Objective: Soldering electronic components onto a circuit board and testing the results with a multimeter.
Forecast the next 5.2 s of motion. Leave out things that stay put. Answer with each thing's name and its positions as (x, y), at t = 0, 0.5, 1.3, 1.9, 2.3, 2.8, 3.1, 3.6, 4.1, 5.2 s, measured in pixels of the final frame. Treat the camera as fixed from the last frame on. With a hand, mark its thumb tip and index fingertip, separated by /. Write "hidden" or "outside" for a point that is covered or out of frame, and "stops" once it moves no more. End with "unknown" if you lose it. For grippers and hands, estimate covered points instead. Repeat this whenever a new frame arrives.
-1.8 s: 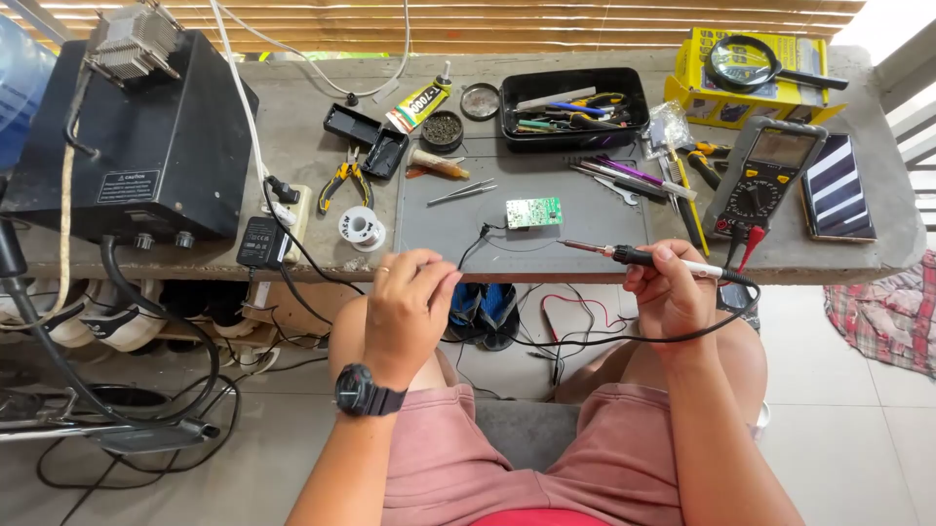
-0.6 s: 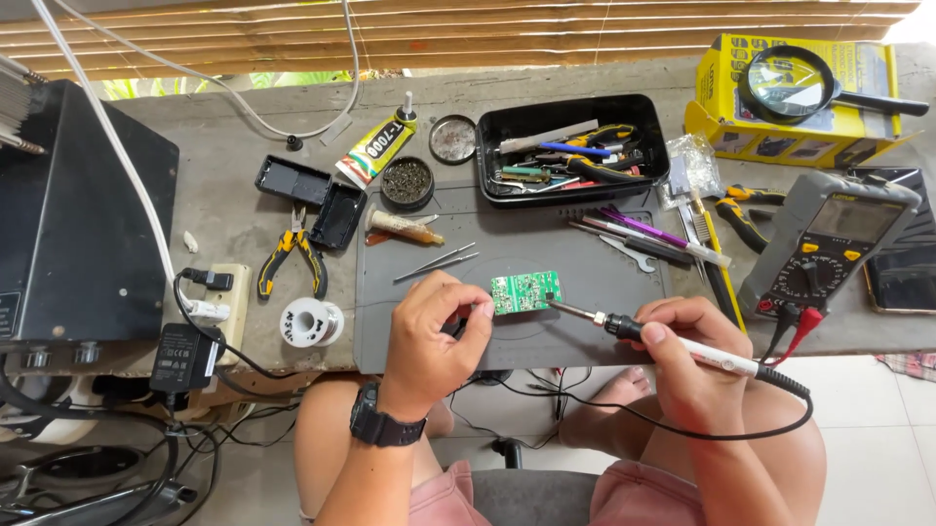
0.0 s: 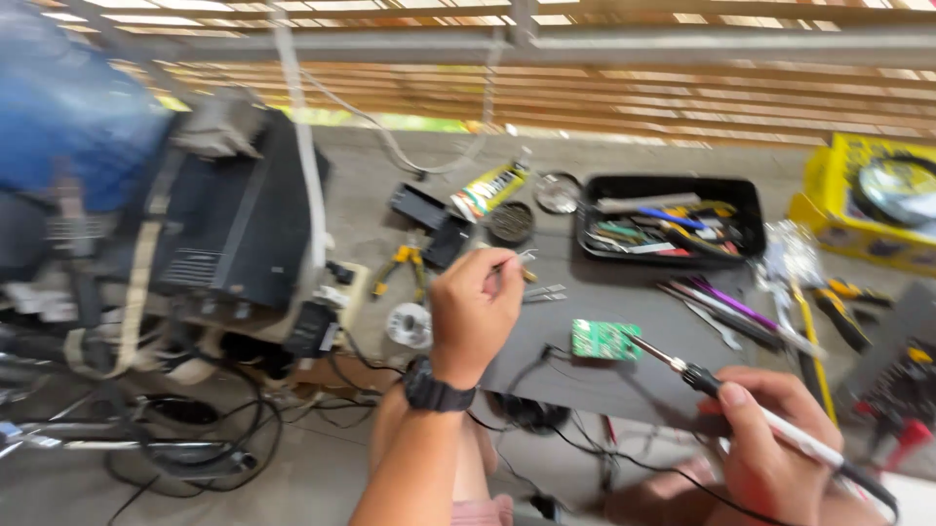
white and black soldering iron: (725, 392) (702, 358) (704, 358) (728, 395) (719, 410) (705, 400) stops
left hand: (507, 264)/(516, 268) (482, 226)/(488, 235) (484, 226)/(488, 229) (568, 332)/(567, 335) (574, 344)/(572, 348) stops
right hand: (730, 387)/(725, 386) (702, 353)/(704, 350) (704, 356)/(708, 349) (713, 407)/(727, 386) (721, 397)/(722, 406) (703, 389)/(707, 396) (698, 390)/(701, 394) stops

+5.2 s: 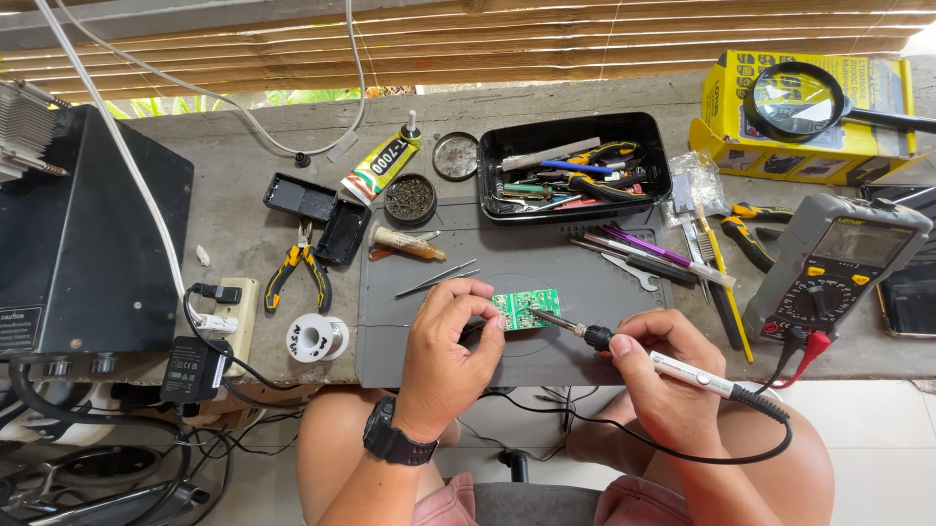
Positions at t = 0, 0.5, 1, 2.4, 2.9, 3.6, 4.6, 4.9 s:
left hand: (494, 319)/(494, 322) (494, 320)/(494, 321) (494, 319)/(495, 322) (489, 312)/(492, 312) (476, 309)/(482, 305) (484, 311)/(485, 315) (491, 322)/(493, 324) (491, 323)/(493, 324)
right hand: (620, 340)/(621, 344) (620, 340)/(621, 344) (620, 342)/(622, 344) (614, 349)/(620, 344) (614, 348)/(620, 343) (614, 349)/(618, 344) (615, 359)/(621, 356) (614, 359)/(621, 356)

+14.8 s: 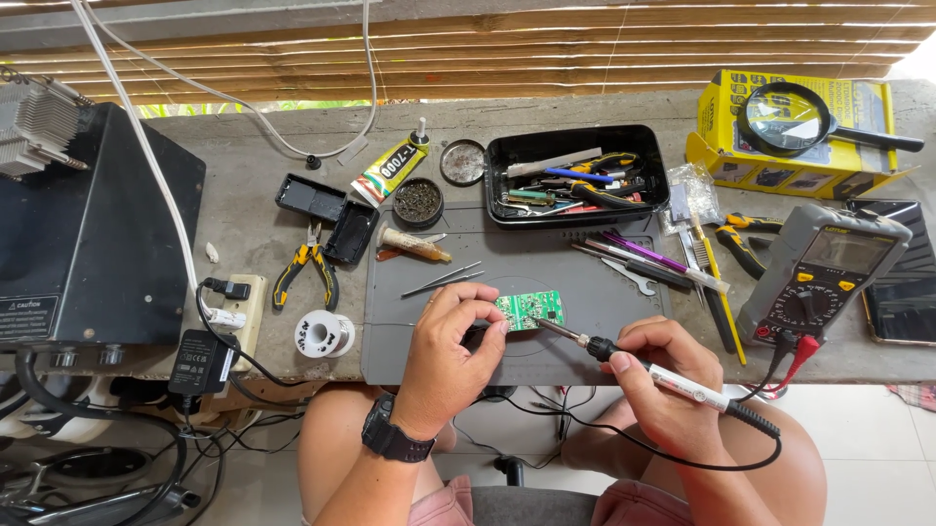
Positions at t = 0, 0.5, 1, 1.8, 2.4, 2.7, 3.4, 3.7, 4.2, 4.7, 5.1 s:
white and black soldering iron: (626, 359) (626, 361) (624, 359) (622, 359) (623, 358) (623, 360) (621, 358) (633, 358) (674, 340) stops
left hand: (497, 322)/(499, 325) (496, 322)/(498, 325) (498, 322)/(500, 323) (501, 320)/(503, 323) (490, 313)/(494, 316) (490, 313)/(492, 315) (490, 310)/(489, 316) (491, 309)/(488, 314) (442, 295)/(446, 291) (496, 336)/(479, 328) (507, 334)/(489, 310)
right hand: (616, 355)/(621, 353) (616, 355)/(621, 352) (614, 354)/(620, 352) (615, 354)/(619, 352) (613, 354)/(619, 354) (614, 353)/(620, 354) (614, 351)/(620, 349) (620, 349)/(623, 347) (675, 334)/(673, 329) stops

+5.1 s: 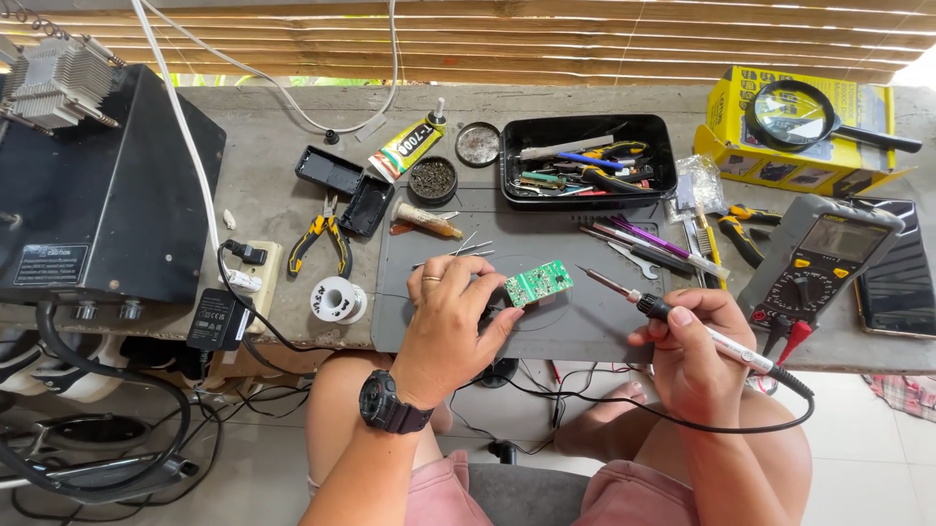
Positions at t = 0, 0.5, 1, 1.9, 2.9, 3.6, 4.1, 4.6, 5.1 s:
white and black soldering iron: (676, 320) (675, 321) (658, 334) (655, 334) (658, 326) (612, 319) (605, 328) (600, 326) (607, 329)
small green circuit board with black lead: (538, 283) (536, 280) (546, 292) (546, 290) (529, 265) (526, 252) stops
left hand: (518, 309)/(500, 285) (519, 302)/(500, 287) (521, 318)/(509, 287) (522, 327)/(509, 283) (500, 262)/(492, 258) (491, 258)/(492, 247) (487, 261)/(494, 246) stops
right hand: (680, 313)/(677, 307) (679, 314)/(677, 309) (654, 327)/(657, 323) (649, 328)/(652, 323) (655, 319)/(657, 314) (605, 317)/(617, 307) (594, 321)/(605, 316) (589, 321)/(599, 311) (598, 327)/(606, 322)

